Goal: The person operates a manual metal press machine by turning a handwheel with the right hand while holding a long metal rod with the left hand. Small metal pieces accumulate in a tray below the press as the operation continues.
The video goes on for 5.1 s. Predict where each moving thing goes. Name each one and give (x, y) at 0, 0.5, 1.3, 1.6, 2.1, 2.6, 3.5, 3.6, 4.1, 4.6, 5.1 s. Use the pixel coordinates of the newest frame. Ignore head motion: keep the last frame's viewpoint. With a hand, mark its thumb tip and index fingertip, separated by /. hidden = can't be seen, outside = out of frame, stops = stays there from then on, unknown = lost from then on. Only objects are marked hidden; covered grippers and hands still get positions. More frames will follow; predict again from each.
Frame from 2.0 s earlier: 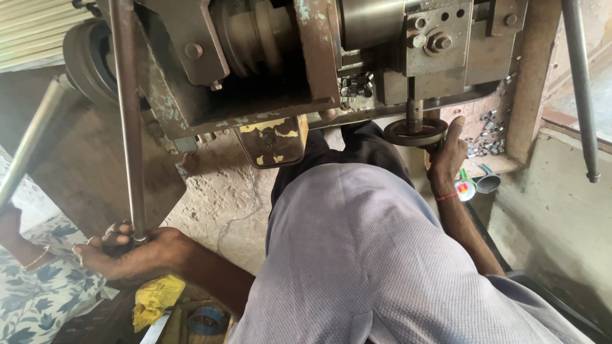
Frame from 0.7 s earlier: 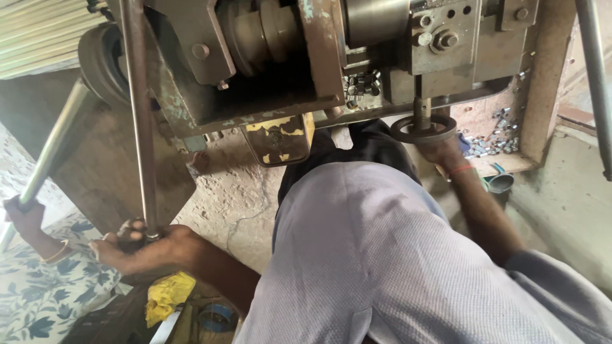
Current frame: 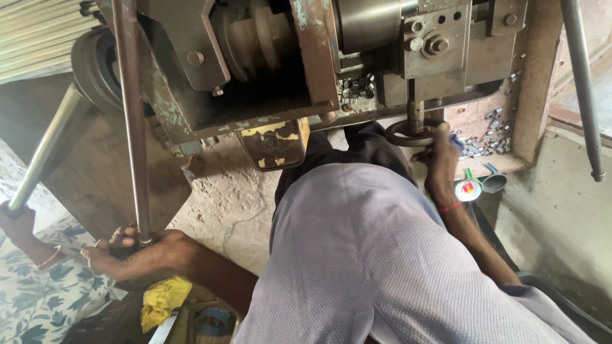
left hand: (89, 257)/(102, 243) (90, 252)/(104, 244) (92, 254)/(105, 244) (95, 256)/(106, 243) (92, 258)/(104, 245) (86, 255)/(99, 244) (92, 257)/(96, 240) (108, 263)/(94, 244) (90, 255)/(102, 242) (88, 265)/(100, 240) (89, 256)/(97, 239)
right hand: (438, 128)/(417, 133) (467, 117)/(432, 126) (388, 151)/(390, 159) (408, 135)/(403, 127) (386, 146)/(393, 137) (467, 119)/(430, 126) (435, 146)/(427, 153) (400, 156)/(400, 155) (398, 156)/(396, 144) (432, 131)/(416, 146) (465, 120)/(430, 125)

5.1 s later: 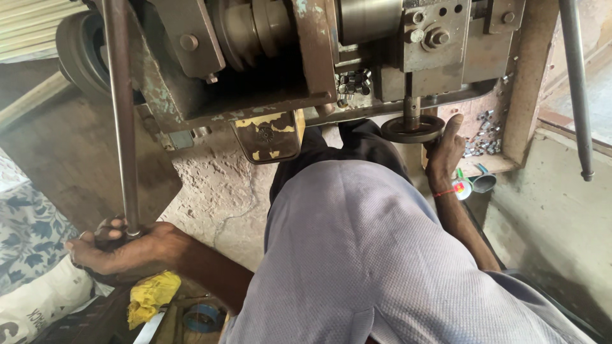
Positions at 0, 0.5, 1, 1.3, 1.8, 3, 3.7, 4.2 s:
left hand: (78, 248)/(87, 231) (111, 235)/(77, 238) (86, 248)/(99, 237) (73, 245)/(88, 234) (77, 245)/(83, 231) (74, 246)/(89, 237) (74, 246)/(91, 236) (74, 248)/(81, 233)
right hand: (462, 119)/(427, 124) (393, 134)/(391, 129) (408, 135)/(398, 128) (384, 149)/(388, 141) (424, 127)/(407, 144) (390, 152)/(390, 144) (420, 130)/(421, 120) (462, 119)/(424, 123)

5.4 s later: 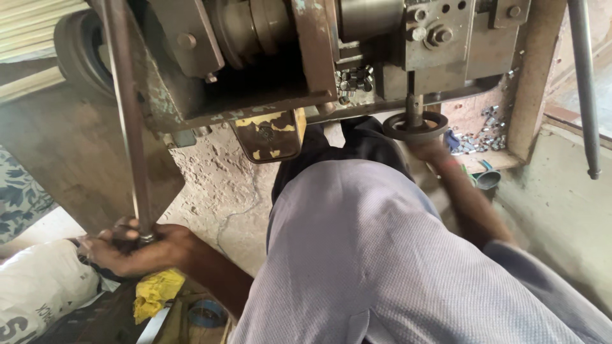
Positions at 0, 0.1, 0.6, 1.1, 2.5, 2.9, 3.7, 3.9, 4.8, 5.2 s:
long steel lever rod: (131, 119) (136, 119) (129, 117) (129, 116) (147, 120) (129, 119) (129, 119) (129, 120) (135, 121) (128, 116)
left hand: (95, 251)/(96, 236) (90, 250)/(107, 239) (79, 252)/(89, 237) (81, 249)/(90, 235) (118, 241)/(91, 239) (81, 257)/(84, 234) (83, 255)/(72, 236) (86, 255)/(78, 233) (97, 255)/(106, 239) (75, 249)/(93, 239)
right hand: (412, 139)/(407, 129) (419, 134)/(411, 124) (421, 130)/(417, 123) (468, 117)/(430, 122) (418, 135)/(411, 128) (428, 140)/(425, 131) (467, 117)/(432, 134) (464, 117)/(431, 125) (418, 132)/(409, 125) (430, 137)/(421, 132)

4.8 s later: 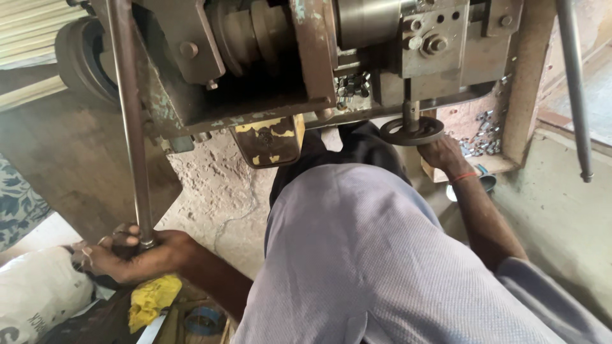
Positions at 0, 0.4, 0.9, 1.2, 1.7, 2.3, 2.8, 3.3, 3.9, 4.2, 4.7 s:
long steel lever rod: (133, 122) (126, 118) (131, 116) (130, 116) (130, 115) (132, 112) (125, 109) (128, 109) (131, 111) (125, 113) (134, 114)
left hand: (93, 257)/(102, 241) (71, 251)/(90, 241) (80, 254)/(75, 235) (77, 252)/(95, 238) (82, 255)/(96, 239) (99, 251)/(108, 243) (80, 254)/(78, 234) (81, 253)/(90, 236) (85, 252)/(82, 235) (78, 253)/(88, 241) (89, 256)/(100, 238)
right hand: (414, 135)/(404, 128) (425, 139)/(417, 134) (459, 122)/(425, 124) (466, 120)/(428, 131) (381, 139)/(385, 135) (416, 136)/(406, 126) (424, 134)/(419, 123) (465, 119)/(427, 133) (414, 139)/(404, 145) (430, 131)/(425, 134) (415, 136)/(409, 129)

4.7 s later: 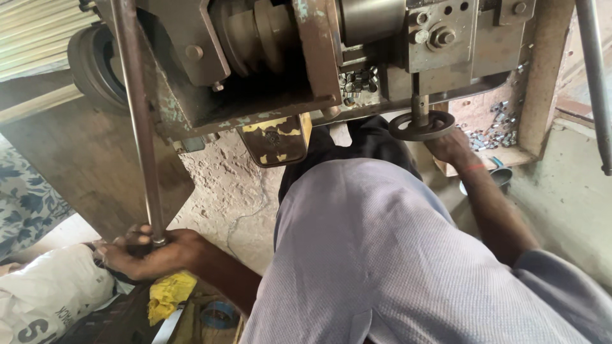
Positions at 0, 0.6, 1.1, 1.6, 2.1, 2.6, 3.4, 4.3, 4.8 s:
left hand: (105, 259)/(114, 241) (100, 253)/(118, 245) (95, 260)/(94, 238) (108, 258)/(103, 240) (106, 261)/(102, 241) (98, 257)/(110, 241) (102, 255)/(109, 239) (102, 250)/(101, 239) (102, 251)/(98, 238)
right hand: (423, 132)/(417, 125) (404, 143)/(399, 152) (475, 115)/(443, 137) (409, 138)/(415, 125) (398, 144)/(390, 140) (420, 144)/(414, 136) (479, 113)/(440, 124) (387, 144)/(388, 138) (419, 148)/(424, 127)

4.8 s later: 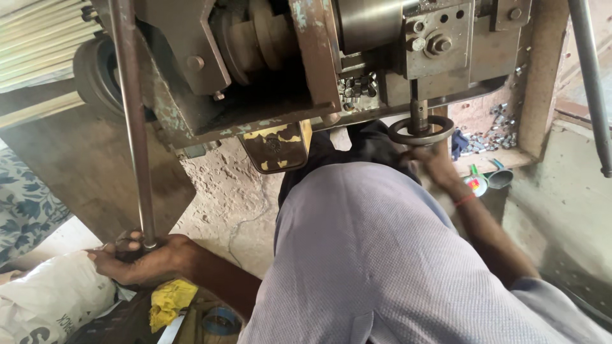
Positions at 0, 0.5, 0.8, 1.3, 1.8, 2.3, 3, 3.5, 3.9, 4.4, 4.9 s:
left hand: (101, 257)/(97, 245) (102, 260)/(102, 244) (99, 260)/(106, 245) (101, 261)/(110, 245) (97, 261)/(111, 250) (94, 260)/(112, 247) (96, 260)/(114, 245) (98, 261)/(107, 247) (99, 257)/(106, 243) (101, 256)/(116, 246) (92, 258)/(102, 245)
right hand: (417, 151)/(422, 130) (454, 123)/(432, 124) (476, 118)/(437, 140) (454, 128)/(432, 148) (425, 157)/(416, 158) (393, 152)/(384, 145) (467, 118)/(433, 118) (472, 114)/(439, 141) (430, 126)/(431, 128) (413, 131)/(403, 128) (402, 138)/(408, 131)

